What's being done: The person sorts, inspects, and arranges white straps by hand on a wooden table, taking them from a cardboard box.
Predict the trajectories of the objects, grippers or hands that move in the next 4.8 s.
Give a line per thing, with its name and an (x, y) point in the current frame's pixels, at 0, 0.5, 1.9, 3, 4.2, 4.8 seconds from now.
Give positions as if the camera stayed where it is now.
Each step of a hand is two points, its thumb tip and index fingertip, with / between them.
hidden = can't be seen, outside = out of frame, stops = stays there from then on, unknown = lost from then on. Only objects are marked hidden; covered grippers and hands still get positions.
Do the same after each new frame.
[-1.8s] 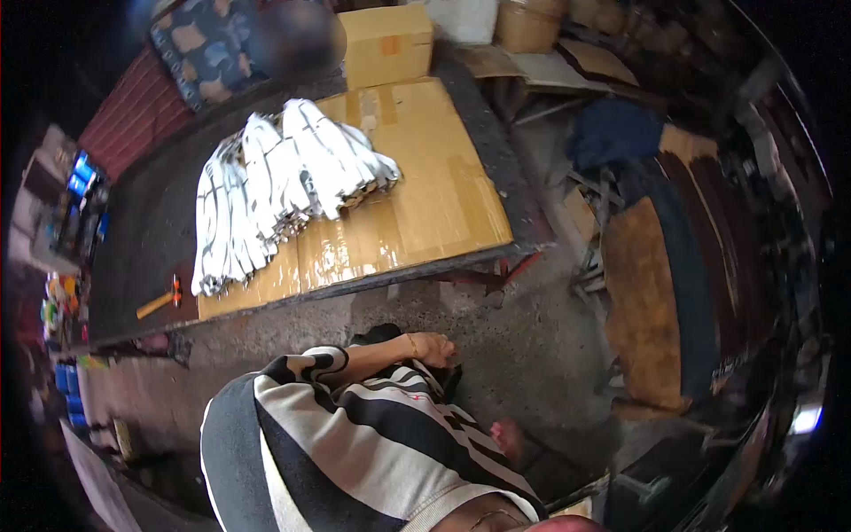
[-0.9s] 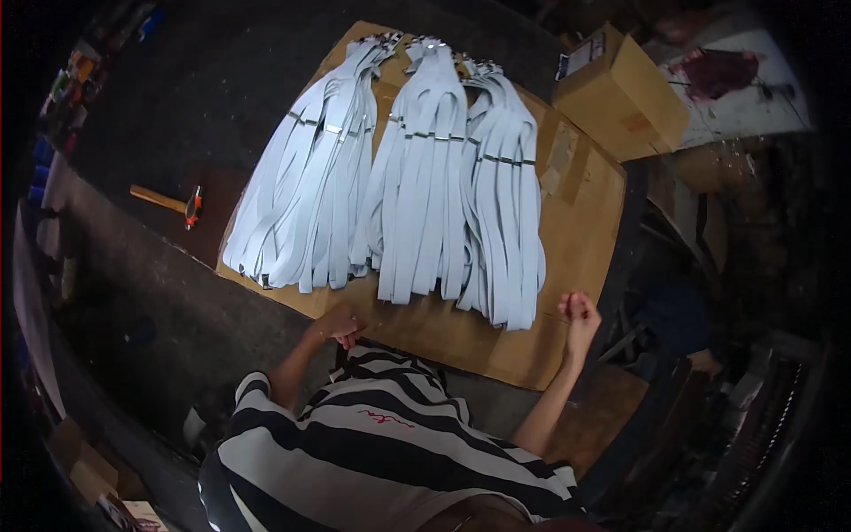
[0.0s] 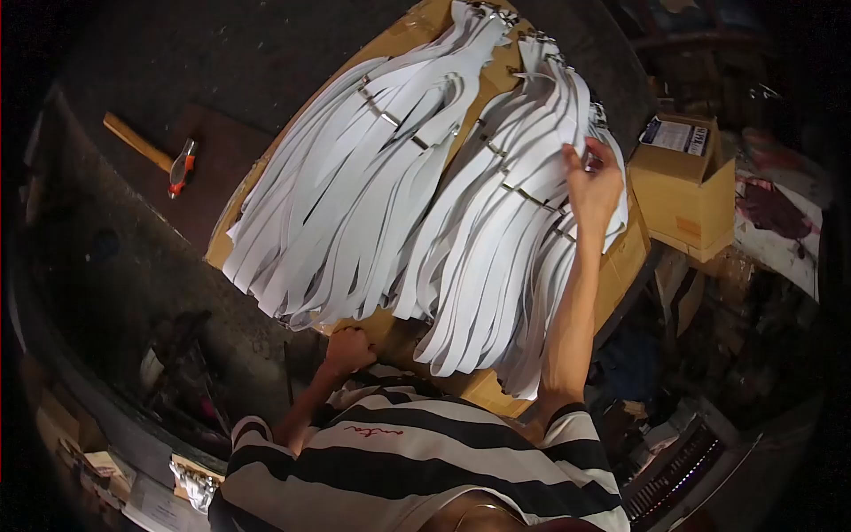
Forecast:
white suspender strap with metal clips: (529, 176) (550, 184) (538, 160) (557, 173) hidden hidden
left hand: (374, 348)/(361, 346) (373, 350)/(361, 349) (371, 349)/(361, 347) (370, 351)/(360, 346) (377, 351)/(367, 360) (426, 454)/(427, 446)
right hand: (570, 147)/(588, 146) (588, 157)/(595, 152) (540, 83)/(555, 72) (590, 63)/(588, 56) (562, 440)/(566, 431) (432, 508)/(436, 501)

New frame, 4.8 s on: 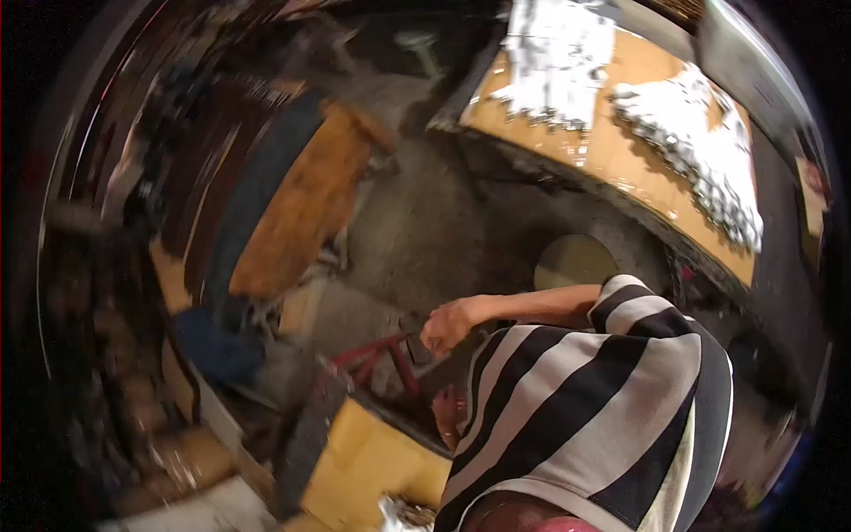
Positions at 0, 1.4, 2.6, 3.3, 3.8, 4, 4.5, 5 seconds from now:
white suspender strap with metal clips: hidden (541, 32) (531, 174) (496, 225) (471, 160) (472, 140) (492, 148) (523, 172)
left hand: (456, 385)/(458, 394) (493, 84)/(488, 92) (525, 157)/(544, 177) (490, 135)/(496, 138) (473, 30)/(479, 37) (469, 20)/(474, 23) outside/(476, 3) outside
right hand: (441, 356)/(432, 346) (550, 33)/(543, 37) (523, 198)/(545, 191) (504, 253)/(498, 255) (480, 202)/(467, 216) (476, 184)/(469, 190) (497, 201)/(489, 207) (543, 316)/(528, 333)

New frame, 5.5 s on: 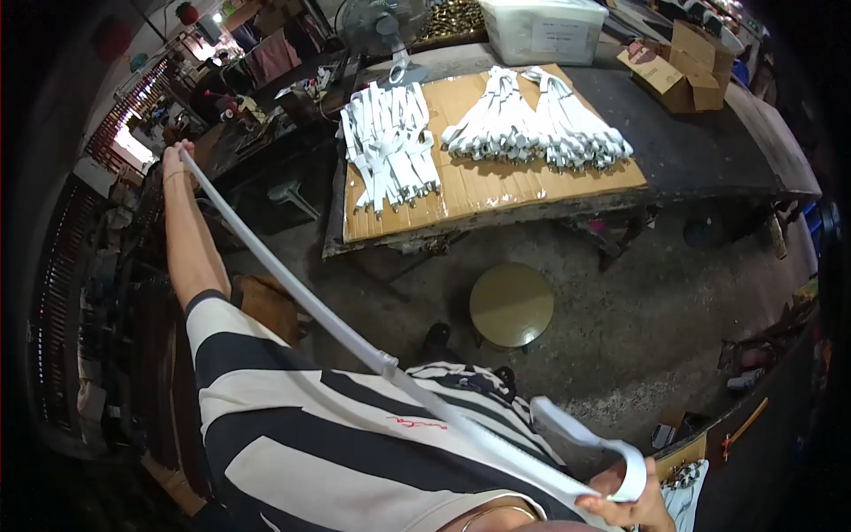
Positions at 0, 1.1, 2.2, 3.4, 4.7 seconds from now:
white suspender strap with metal clips: (391, 370) (458, 371) (428, 389) (473, 320) (502, 314)
left hand: (178, 142)/(179, 143) (401, 296)/(410, 307) (205, 100)/(213, 101) (476, 291)/(481, 295) (363, 205)/(375, 205)
right hand: (578, 507)/(585, 467) (509, 368)/(512, 382) (581, 526)/(606, 500) (464, 339)/(465, 357) (575, 360)/(581, 374)

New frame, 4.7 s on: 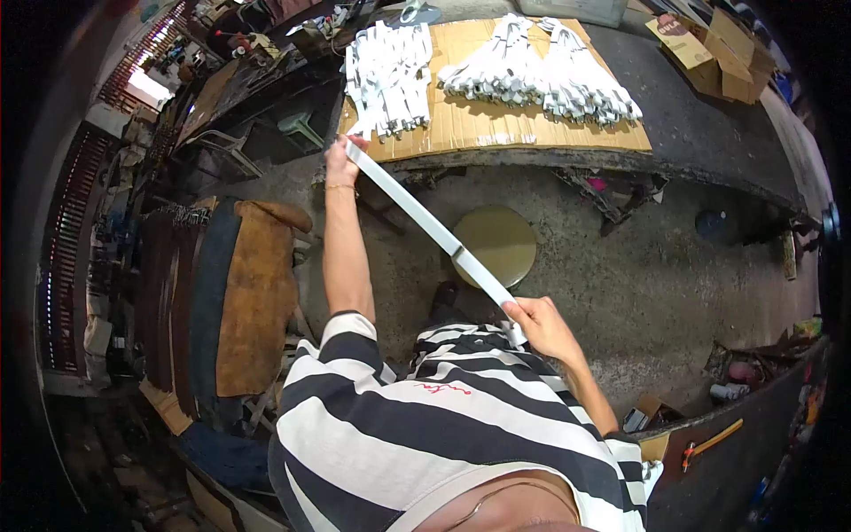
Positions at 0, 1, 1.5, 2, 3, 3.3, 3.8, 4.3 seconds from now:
white suspender strap with metal clips: (449, 245) (508, 299) (581, 222) (647, 195) (742, 179) (735, 149) (692, 95) (672, 53)
left hand: (339, 133)/(351, 134) (276, 113)/(286, 117) (414, 125)/(424, 131) (464, 185)/(477, 184) (720, 173)/(719, 169) (699, 186)/(698, 176) (654, 173)/(664, 154) (655, 184)/(669, 172)
right hand: (508, 303)/(518, 321) (644, 423)/(664, 433) (637, 301)/(641, 322) (709, 242)/(708, 242) (720, 153)/(711, 156) (735, 118)/(726, 113) (689, 50)/(682, 44) outside

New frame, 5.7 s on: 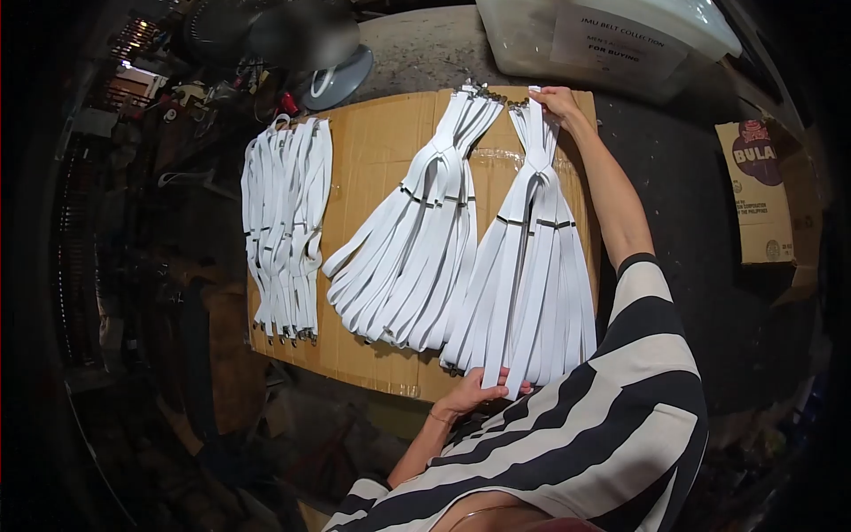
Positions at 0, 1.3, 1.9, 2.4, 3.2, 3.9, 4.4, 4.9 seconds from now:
white suspender strap with metal clips: (527, 219) (505, 303) hidden hidden hidden hidden hidden hidden
left hand: (509, 393)/(519, 374) (433, 428)/(431, 426) (383, 508)/(378, 503) (375, 507)/(375, 502) (172, 499)/(171, 494) (114, 427)/(113, 426) (87, 438)/(87, 439) (84, 447)/(84, 450)
right hand: (529, 92)/(535, 99) (471, 358)/(478, 348) (391, 518)/(391, 512) (355, 495)/(356, 488) unknown

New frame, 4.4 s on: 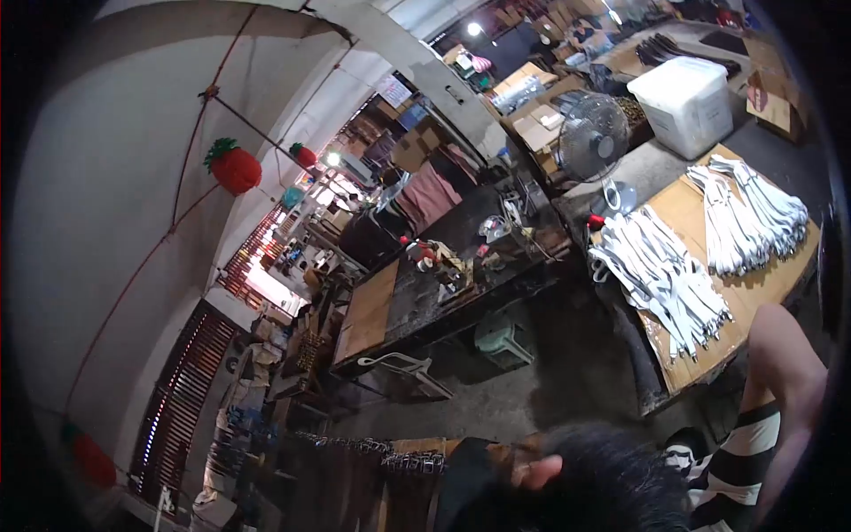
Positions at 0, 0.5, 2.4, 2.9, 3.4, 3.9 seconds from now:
white suspender strap with metal clips: hidden hidden (685, 282) (685, 282) (669, 291) (676, 291)
left hand: outside (766, 362)/(781, 343) unknown

